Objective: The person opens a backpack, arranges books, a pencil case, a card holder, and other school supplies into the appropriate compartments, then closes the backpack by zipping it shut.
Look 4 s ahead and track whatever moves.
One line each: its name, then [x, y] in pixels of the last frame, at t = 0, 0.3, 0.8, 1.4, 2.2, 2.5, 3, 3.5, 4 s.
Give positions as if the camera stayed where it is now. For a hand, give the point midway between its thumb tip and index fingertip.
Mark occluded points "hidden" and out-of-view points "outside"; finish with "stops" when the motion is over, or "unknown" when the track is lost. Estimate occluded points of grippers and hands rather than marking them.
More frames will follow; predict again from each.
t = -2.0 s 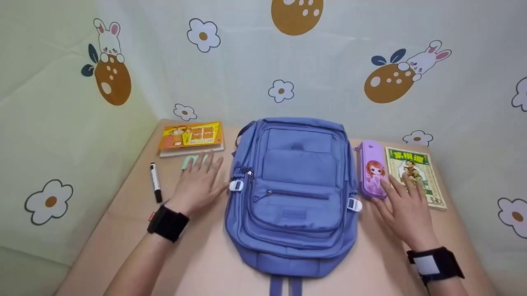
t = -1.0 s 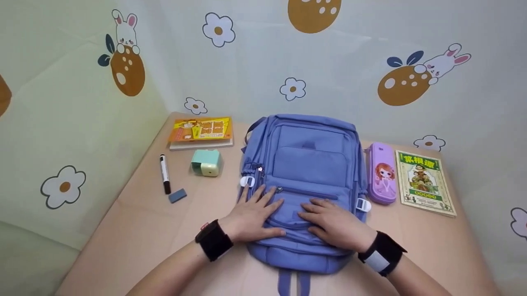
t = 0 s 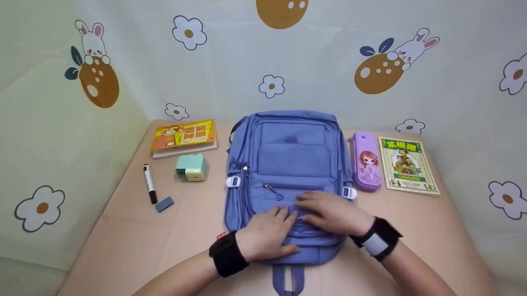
left hand: [295, 232] [299, 225] [298, 228] [340, 207] [328, 208] [328, 207] [328, 209] stops
right hand: [298, 212] [342, 188] [347, 193] [340, 188] [348, 182] [342, 186] [341, 186] [341, 189] [342, 201]

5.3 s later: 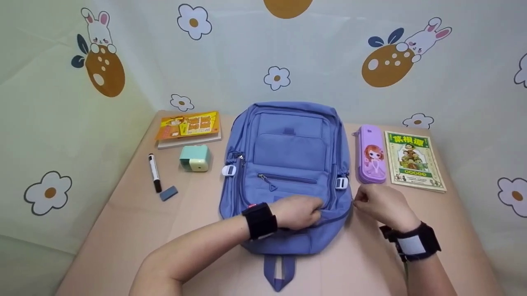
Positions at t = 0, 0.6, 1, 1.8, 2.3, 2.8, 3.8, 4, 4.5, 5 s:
left hand: [314, 216] [312, 225] [297, 227] [298, 222] [264, 227] [265, 218] [247, 221] [245, 215] stops
right hand: [354, 206] [353, 218] [354, 222] [330, 236] [330, 237] [321, 237] [286, 234] [285, 237] [260, 236] [300, 222]

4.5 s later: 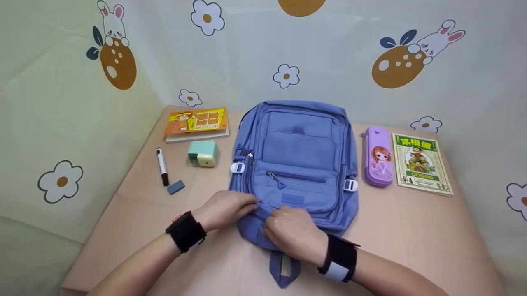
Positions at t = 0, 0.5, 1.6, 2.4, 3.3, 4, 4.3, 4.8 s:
left hand: [254, 209] [254, 208] [263, 236] [261, 230] [245, 226] [230, 215] [220, 207] [221, 210]
right hand: [267, 232] [307, 219] [311, 230] [305, 227] [284, 224] [278, 219] [279, 221] [274, 218]

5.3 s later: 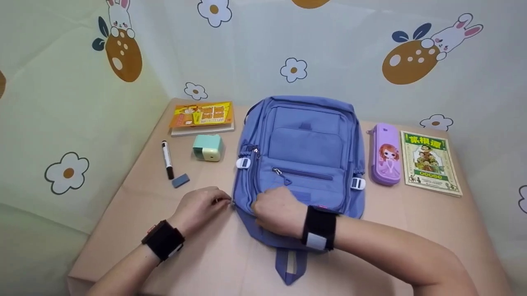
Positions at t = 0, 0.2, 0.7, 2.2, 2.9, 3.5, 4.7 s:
left hand: [226, 204] [225, 201] [226, 177] [256, 169] [258, 161] [257, 140] [260, 133]
right hand: [259, 217] [261, 215] [263, 210] [274, 200] [364, 169] [344, 159] [347, 147]

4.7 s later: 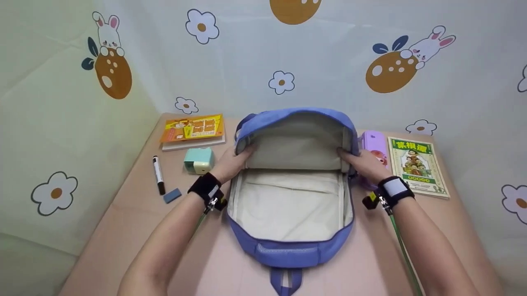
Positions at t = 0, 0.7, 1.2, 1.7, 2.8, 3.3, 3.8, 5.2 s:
green and cream illustrated book: [417, 166] [417, 166] [416, 165] [416, 164] [422, 166] [423, 149] [424, 125] [307, 186]
left hand: [251, 145] [252, 138] [253, 138] [252, 138] [253, 140] [253, 140] [252, 137] [255, 135]
right hand: [336, 154] [371, 166] [422, 178] [419, 183] [427, 187] unknown

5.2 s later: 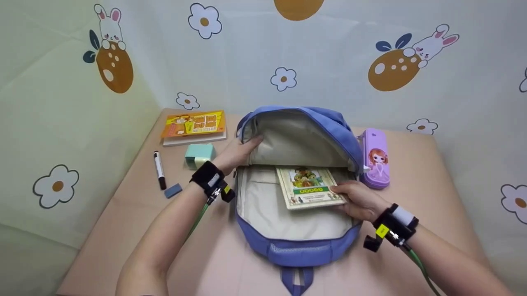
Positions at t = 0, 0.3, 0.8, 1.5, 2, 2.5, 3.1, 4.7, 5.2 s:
green and cream illustrated book: [308, 183] [301, 176] stops
left hand: [257, 131] [257, 132] [258, 134] [257, 134] [257, 133] [257, 137] [241, 148] [179, 140] [172, 140]
right hand: [326, 189] [317, 181] [314, 174] [363, 184] [341, 163] [343, 164] [339, 159] stops

